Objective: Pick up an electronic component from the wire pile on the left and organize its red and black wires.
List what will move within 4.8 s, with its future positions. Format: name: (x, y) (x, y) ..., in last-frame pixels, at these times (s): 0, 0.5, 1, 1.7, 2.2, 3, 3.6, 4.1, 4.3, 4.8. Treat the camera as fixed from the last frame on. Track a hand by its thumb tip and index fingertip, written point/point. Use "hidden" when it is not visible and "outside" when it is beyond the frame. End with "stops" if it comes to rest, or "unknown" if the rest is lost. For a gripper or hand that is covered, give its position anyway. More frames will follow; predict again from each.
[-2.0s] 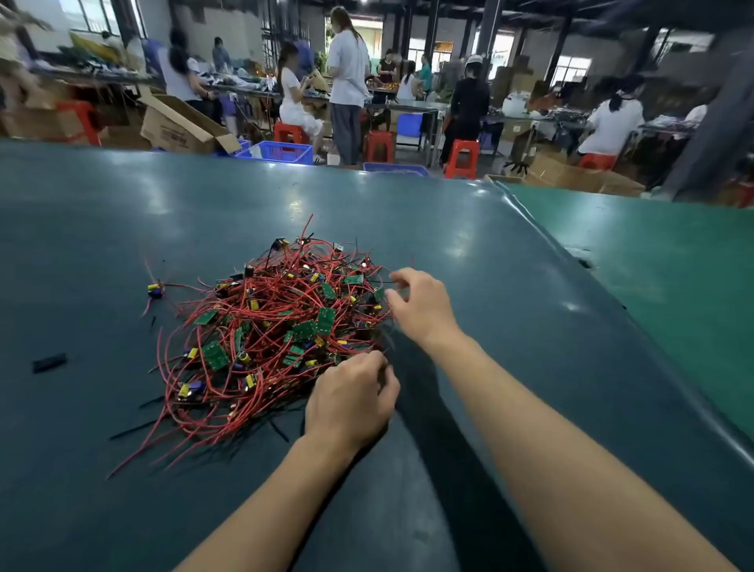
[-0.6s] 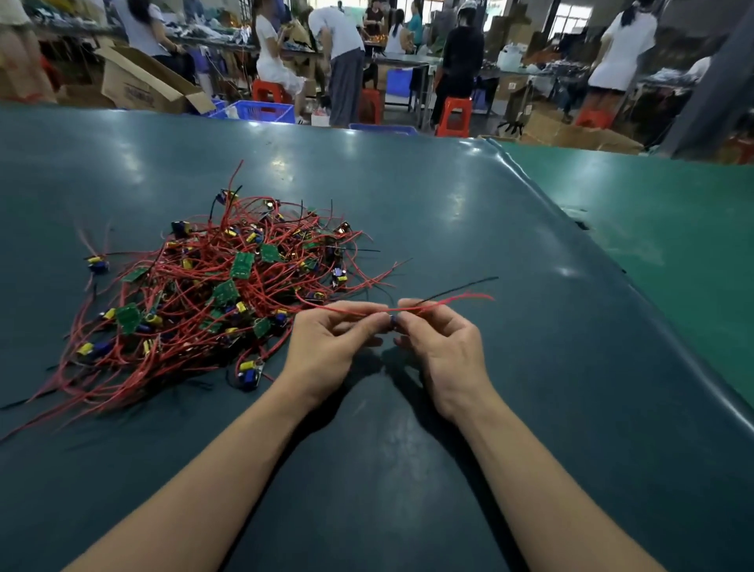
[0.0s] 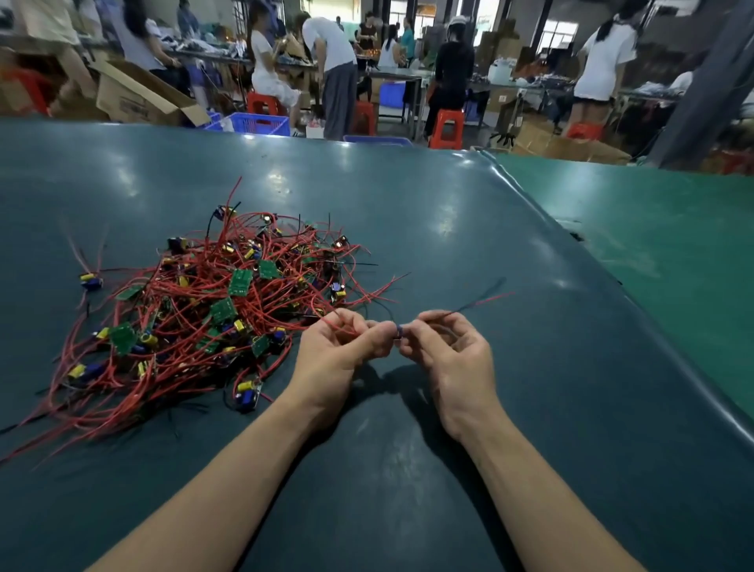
green circuit board with red and black wires: (398, 333) (398, 332) (390, 323) (379, 314) (393, 321) (390, 372) (388, 362) (385, 383) (381, 381) (384, 371)
left hand: (390, 333)/(365, 331) (404, 346)/(399, 323) (394, 334)/(387, 315) (383, 324)/(374, 306) (391, 332)/(387, 313) (404, 340)/(419, 372) (390, 335)/(400, 368) (407, 355)/(417, 387) (402, 358)/(416, 390) (398, 338)/(416, 371)
right hand: (411, 324)/(420, 320) (405, 325)/(399, 326) (453, 311)/(439, 320) (421, 327)/(412, 332) (468, 303)/(456, 310) (411, 338)/(400, 363) (396, 335)/(384, 347) (423, 322)/(416, 330) (455, 310)/(449, 317) (400, 331)/(384, 351)

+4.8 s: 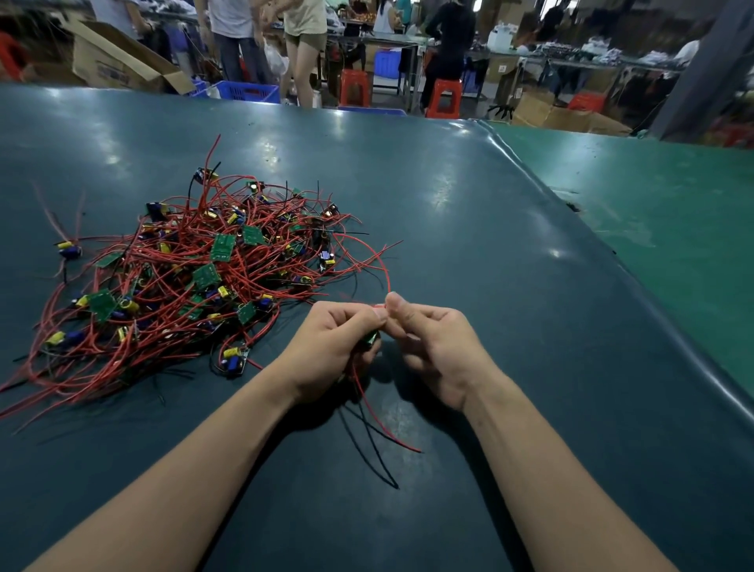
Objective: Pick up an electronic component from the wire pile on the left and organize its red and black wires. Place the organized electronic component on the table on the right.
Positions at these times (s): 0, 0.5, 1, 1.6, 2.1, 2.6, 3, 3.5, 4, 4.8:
green circuit board with red and black wires: (370, 339) (381, 362) (370, 358) (368, 351) (371, 347) (358, 307) (384, 303) (497, 308) (524, 325) (524, 325)
green circuit board with red and black wires: (223, 246) (223, 246) (223, 246) (223, 246) (223, 246) (223, 246) (223, 246) (223, 246) (199, 238) (243, 216)
left hand: (384, 306)/(402, 337) (396, 332)/(404, 362) (399, 332)/(407, 362) (392, 323)/(407, 354) (387, 322)/(404, 349) (367, 286)/(393, 290) (368, 284)/(381, 289) (363, 299)/(371, 290) (245, 259)/(211, 233) (252, 230)/(218, 228)
right hand: (386, 298)/(371, 319) (404, 304)/(396, 311) (439, 285)/(436, 282) (446, 280)/(447, 275) (442, 281)/(444, 286) (366, 310)/(363, 326) (390, 314)/(383, 309) (491, 311)/(500, 306) (400, 316)/(403, 320) (397, 308)/(396, 314)

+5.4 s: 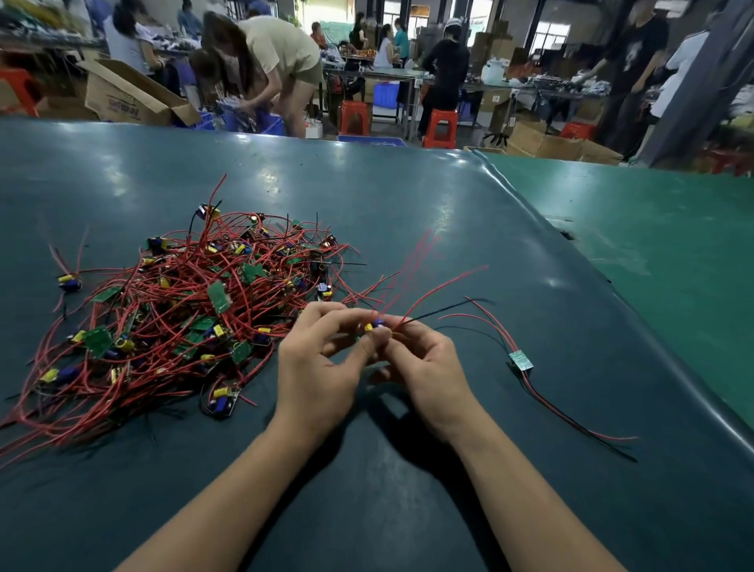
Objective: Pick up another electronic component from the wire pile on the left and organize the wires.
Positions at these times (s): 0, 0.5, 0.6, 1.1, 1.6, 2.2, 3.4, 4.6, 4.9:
green circuit board with red and black wires: (372, 327) (381, 321) (382, 322) (386, 329) (376, 328) (378, 332) (352, 308) (367, 365) (371, 374)
left hand: (379, 330)/(375, 313) (358, 313)/(366, 315) (366, 317)/(370, 316) (385, 339)/(380, 327) (375, 338)/(371, 332) (377, 342)/(373, 338) (349, 317)/(346, 304) (382, 339)/(384, 358) (392, 351)/(387, 369)
right hand: (374, 335)/(368, 322) (403, 318)/(387, 320) (406, 321)/(387, 317) (399, 318)/(389, 333) (430, 303)/(419, 316) (476, 304)/(478, 306) (511, 301)/(507, 309) (386, 324)/(386, 331) (424, 305)/(426, 312)

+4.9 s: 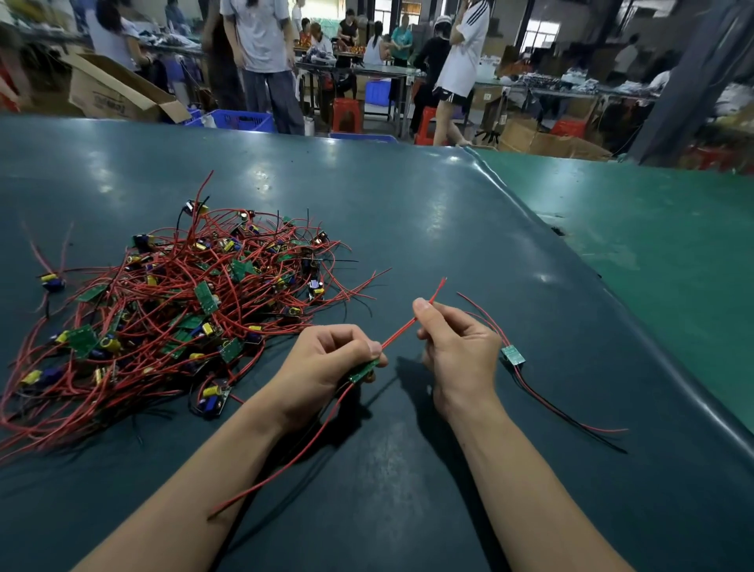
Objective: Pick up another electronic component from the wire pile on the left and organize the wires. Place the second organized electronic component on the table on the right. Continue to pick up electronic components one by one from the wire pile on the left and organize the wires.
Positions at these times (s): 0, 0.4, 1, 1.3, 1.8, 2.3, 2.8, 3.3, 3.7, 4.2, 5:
green circuit board with red and black wires: (363, 370) (360, 379) (367, 364) (365, 369) (366, 365) (382, 319) (530, 359) stops
green circuit board with red and black wires: (206, 297) (206, 297) (206, 297) (206, 297) (206, 297) (206, 297) (206, 297) (215, 305) (223, 310) (348, 310) (367, 328)
left hand: (384, 347)/(379, 365) (380, 357)/(376, 375) (373, 338)/(379, 358) (382, 344)/(383, 365) (379, 339)/(384, 358) (346, 302)/(368, 300) (294, 300)/(288, 290) (230, 307)/(207, 283) (228, 304)/(215, 284) (349, 318)/(337, 289) (369, 339)/(364, 318)
right hand: (416, 301)/(418, 308) (434, 303)/(441, 302) (375, 329)/(365, 328) (408, 306)/(408, 311) (449, 287)/(447, 296) (373, 331)/(377, 337) (486, 322)/(479, 320) (421, 308)/(421, 313) (417, 311)/(414, 312) (378, 315)/(358, 313) (384, 319)/(385, 323)

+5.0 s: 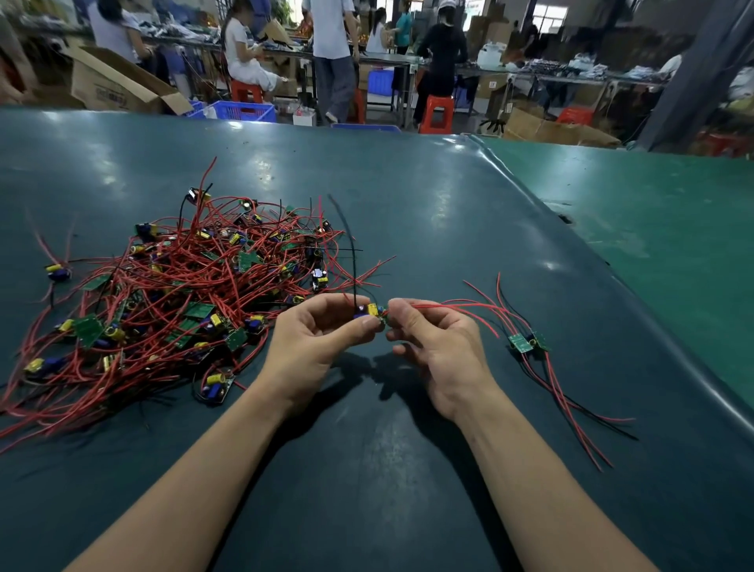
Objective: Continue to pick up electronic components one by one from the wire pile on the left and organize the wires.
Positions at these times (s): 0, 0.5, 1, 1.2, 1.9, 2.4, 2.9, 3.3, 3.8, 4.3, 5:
green circuit board with red and black wires: (371, 314) (360, 300) (368, 306) (357, 299) (372, 360) (377, 375) (379, 388) (378, 398) (379, 379) (362, 339) (486, 320)
left hand: (374, 326)/(368, 305) (363, 307)/(359, 294) (370, 315)/(369, 298) (350, 298)/(369, 302) (371, 347)/(397, 358) (398, 340)/(404, 370) (400, 353)/(405, 383) (408, 360)/(410, 387) (395, 342)/(405, 370) (367, 306)/(384, 313) (326, 288)/(342, 294)
right hand: (389, 306)/(389, 310) (451, 275)/(435, 293) (491, 277)/(464, 290) (528, 284)/(494, 288) (392, 306)/(382, 323) (425, 286)/(416, 302) (430, 297)/(422, 275) (446, 289)/(429, 287) (400, 307)/(390, 320) (383, 308)/(374, 338) (496, 313)/(483, 320)

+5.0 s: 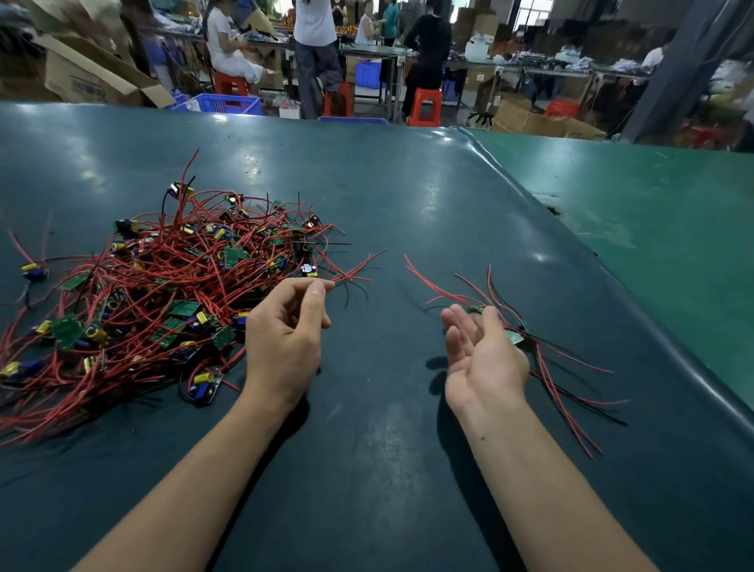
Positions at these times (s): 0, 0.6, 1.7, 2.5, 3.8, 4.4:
green circuit board with red and black wires: (477, 313) (498, 315) (498, 315) (498, 315) (498, 315) hidden
green circuit board with red and black wires: hidden hidden (354, 324) (364, 315) (375, 313) (371, 311)
left hand: (315, 283)/(331, 289) (246, 290)/(227, 269) (350, 313)/(359, 299) (352, 300)/(354, 305) (371, 319)/(372, 307) (369, 320)/(370, 311)
right hand: (487, 305)/(474, 312) (454, 302)/(451, 293) (360, 317)/(343, 299) (371, 309)/(370, 302) (385, 296)/(395, 310) (440, 277)/(443, 294)

